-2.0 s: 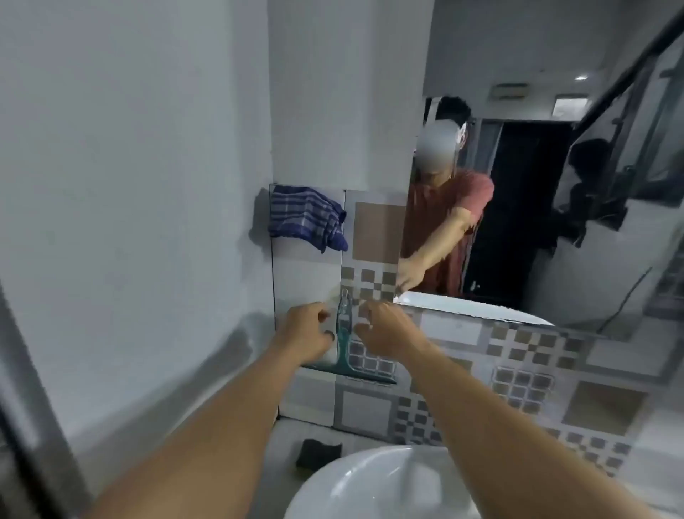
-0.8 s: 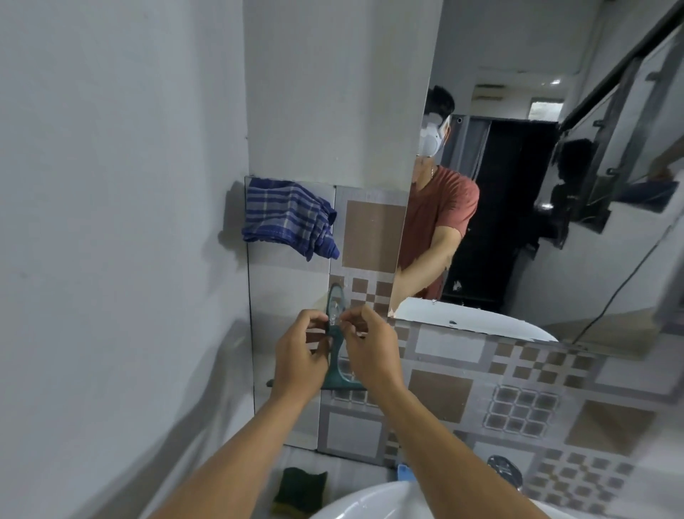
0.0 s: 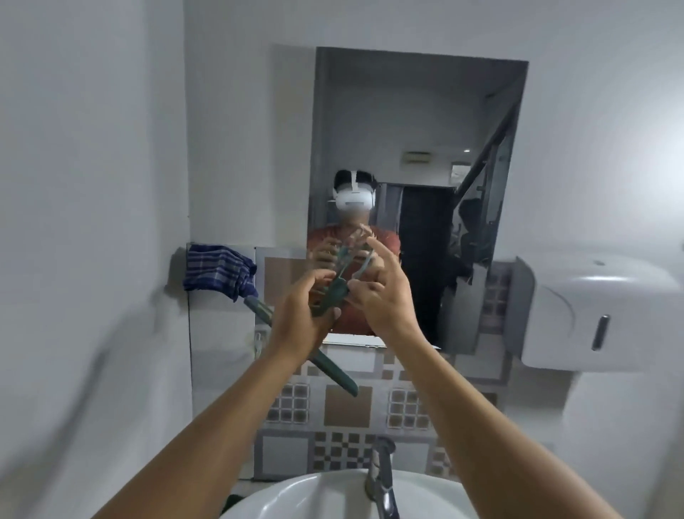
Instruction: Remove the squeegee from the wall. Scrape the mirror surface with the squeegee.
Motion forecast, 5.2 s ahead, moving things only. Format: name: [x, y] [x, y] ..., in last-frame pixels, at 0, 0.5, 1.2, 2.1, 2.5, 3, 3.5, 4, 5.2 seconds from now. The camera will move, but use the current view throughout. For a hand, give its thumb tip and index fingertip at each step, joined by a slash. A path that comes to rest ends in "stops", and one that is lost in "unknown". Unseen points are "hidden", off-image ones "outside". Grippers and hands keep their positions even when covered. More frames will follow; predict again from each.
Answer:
teal squeegee: [318, 317] [341, 282] [374, 225] [343, 123] [334, 116] [352, 112] [395, 113] [430, 114] [485, 112]
left hand: [340, 306]/[334, 276] [356, 285]/[375, 254] [364, 228]/[386, 217] [355, 241]/[354, 199] [356, 244]/[354, 199] [357, 240]/[354, 193] [356, 247]/[352, 198] stops
right hand: [351, 284]/[367, 240] [397, 278]/[404, 242] [406, 245]/[409, 217] [372, 131]/[365, 114] [361, 117]/[352, 100] [381, 116]/[373, 97] [421, 119]/[416, 101] [455, 124]/[450, 108] [505, 128]/[505, 116]

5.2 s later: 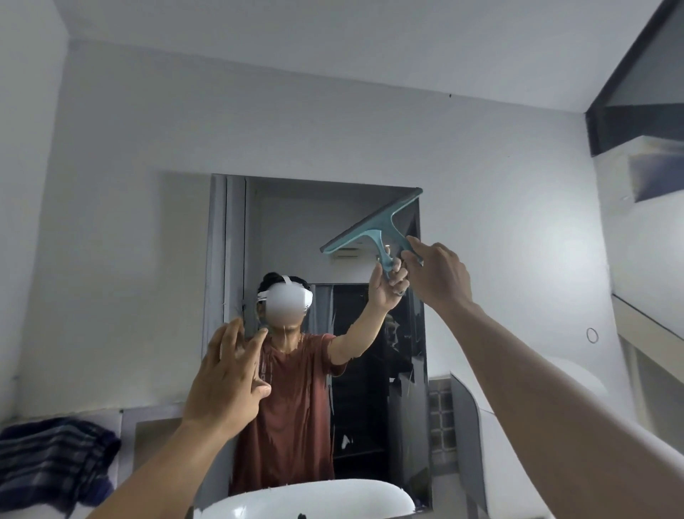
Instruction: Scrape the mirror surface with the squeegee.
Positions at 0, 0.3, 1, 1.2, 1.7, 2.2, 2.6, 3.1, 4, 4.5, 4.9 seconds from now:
teal squeegee: [389, 232] [394, 256] [345, 301] [322, 307] [261, 319] [292, 326] [309, 326] [347, 322] [386, 355] [374, 384] [345, 405]
left hand: [268, 396]/[260, 329] [265, 397]/[257, 335] [229, 432]/[237, 365] [230, 436]/[230, 374] [232, 450]/[229, 381] [230, 456]/[221, 385] [227, 405]/[223, 366] [237, 374]/[240, 313] [233, 376]/[242, 314] [229, 358]/[240, 302] [219, 342]/[239, 294]
right hand: [411, 247]/[409, 234] [404, 279]/[402, 270] [330, 319]/[331, 325] [303, 327]/[324, 321] [253, 350]/[274, 332] [315, 356]/[320, 331] [342, 342]/[335, 321] [383, 335]/[372, 316] [403, 388]/[406, 366] [371, 419]/[373, 413] [328, 429]/[328, 425]

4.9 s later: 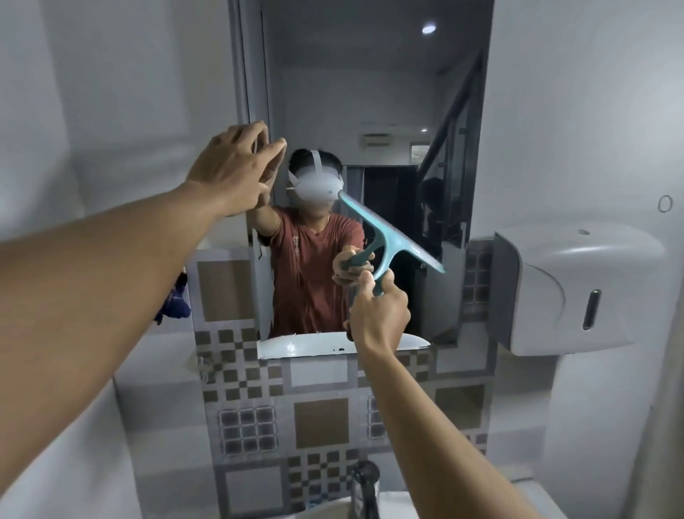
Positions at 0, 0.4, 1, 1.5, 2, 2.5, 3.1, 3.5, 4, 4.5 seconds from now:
teal squeegee: [388, 253] [340, 255] [319, 257] [332, 275] [373, 271] [421, 265] [429, 274] [428, 295] [392, 325] [348, 331]
left hand: [261, 190]/[277, 139] [264, 191]/[274, 137] [258, 189]/[274, 138] [268, 217]/[276, 171] [282, 260]/[280, 199] [272, 265]/[288, 210] [274, 267]/[286, 212] [267, 258]/[277, 206] [269, 257]/[283, 205] [265, 254]/[285, 201]
right hand: [371, 271]/[370, 270] [322, 281]/[349, 264] [314, 295]/[331, 270] [360, 299]/[356, 272] [408, 289]/[398, 264] [451, 288]/[446, 263] [447, 307]/[453, 286] [435, 328]/[440, 320] [373, 344]/[378, 351] [330, 354]/[336, 358]

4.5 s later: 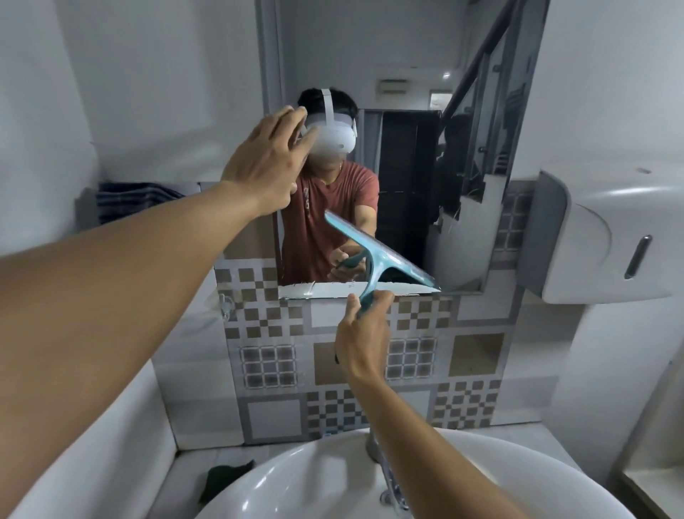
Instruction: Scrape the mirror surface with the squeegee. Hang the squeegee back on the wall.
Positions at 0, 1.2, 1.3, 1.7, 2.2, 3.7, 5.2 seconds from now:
teal squeegee: [375, 271] [424, 262] [430, 266] [445, 286] [412, 300] [344, 329] [319, 340]
left hand: [287, 187]/[309, 127] [279, 186]/[309, 135] [279, 185]/[308, 135] [276, 186]/[304, 140] [280, 180]/[304, 136] [279, 181]/[306, 140] [355, 308]/[359, 284]
right hand: [355, 294]/[362, 297] [443, 300]/[450, 279] [446, 304]/[452, 285] [444, 320]/[445, 315] [396, 319]/[396, 322] [343, 361]/[347, 354] [398, 270]/[392, 243]

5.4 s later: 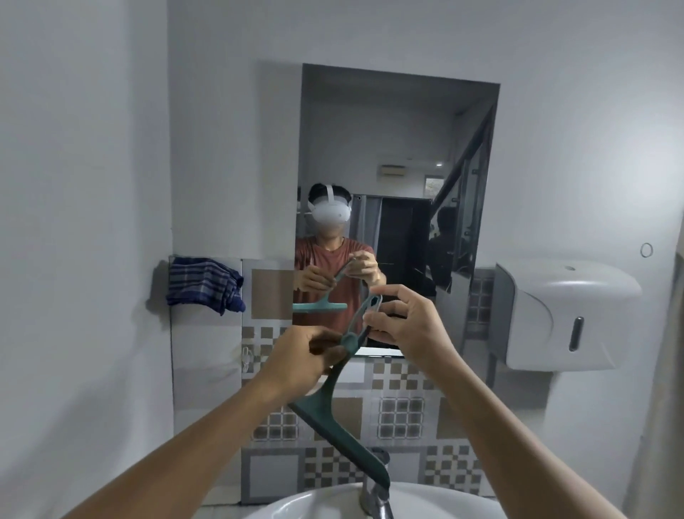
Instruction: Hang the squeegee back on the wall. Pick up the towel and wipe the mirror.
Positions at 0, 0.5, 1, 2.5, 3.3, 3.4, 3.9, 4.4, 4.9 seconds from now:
teal squeegee: [328, 387] [276, 405] [229, 414] [238, 395] [236, 373] stops
blue plaid towel: [205, 284] [205, 284] [205, 284] [205, 284] [211, 282] [211, 283] [209, 288] [215, 287] [291, 267]
left hand: [347, 350]/[347, 338] [281, 371]/[281, 344] [236, 377]/[236, 360] [242, 385]/[242, 351] [197, 257]/[200, 249] [195, 257]/[202, 244] [193, 266]/[206, 251] [198, 257]/[212, 255] [294, 236]/[287, 237]
right hand: [368, 317]/[371, 293] [298, 334]/[297, 310] [248, 359]/[245, 335] [259, 371]/[252, 347] [233, 268]/[232, 262] [231, 267]/[232, 264] [220, 278]/[224, 273] [234, 265]/[235, 264] [310, 254]/[319, 236]

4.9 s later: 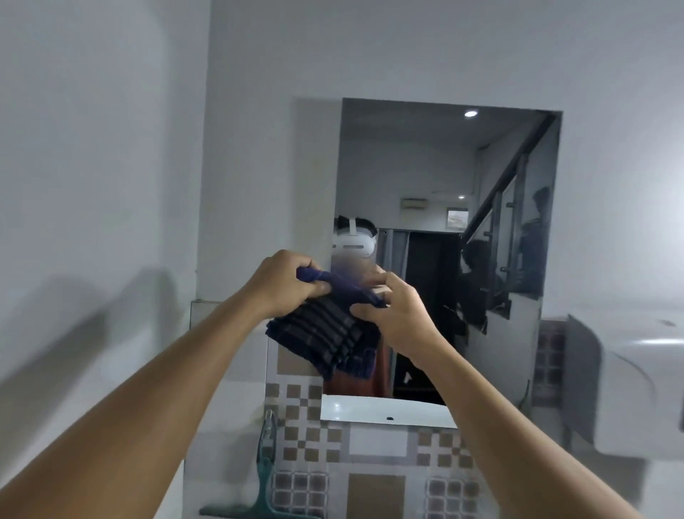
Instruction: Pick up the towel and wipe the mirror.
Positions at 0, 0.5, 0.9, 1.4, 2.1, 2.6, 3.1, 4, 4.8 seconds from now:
blue plaid towel: [328, 323] [408, 276] [416, 245] [420, 154] [380, 143] [385, 124] [467, 133] [500, 198] [374, 187]
left hand: [331, 285]/[323, 286] [431, 233]/[426, 242] [420, 201]/[418, 222] [372, 254]/[363, 209] [384, 277]/[372, 226] [385, 275]/[372, 227] [385, 278]/[372, 226] [383, 326]/[373, 277] [368, 344]/[363, 296]
right hand: [350, 306]/[359, 284] [425, 262]/[437, 253] [416, 256]/[452, 222] [423, 158]/[437, 116] [355, 148]/[360, 114] [363, 120]/[372, 90] [448, 121]/[464, 94] [482, 187]/[509, 163] [344, 198]/[352, 165]

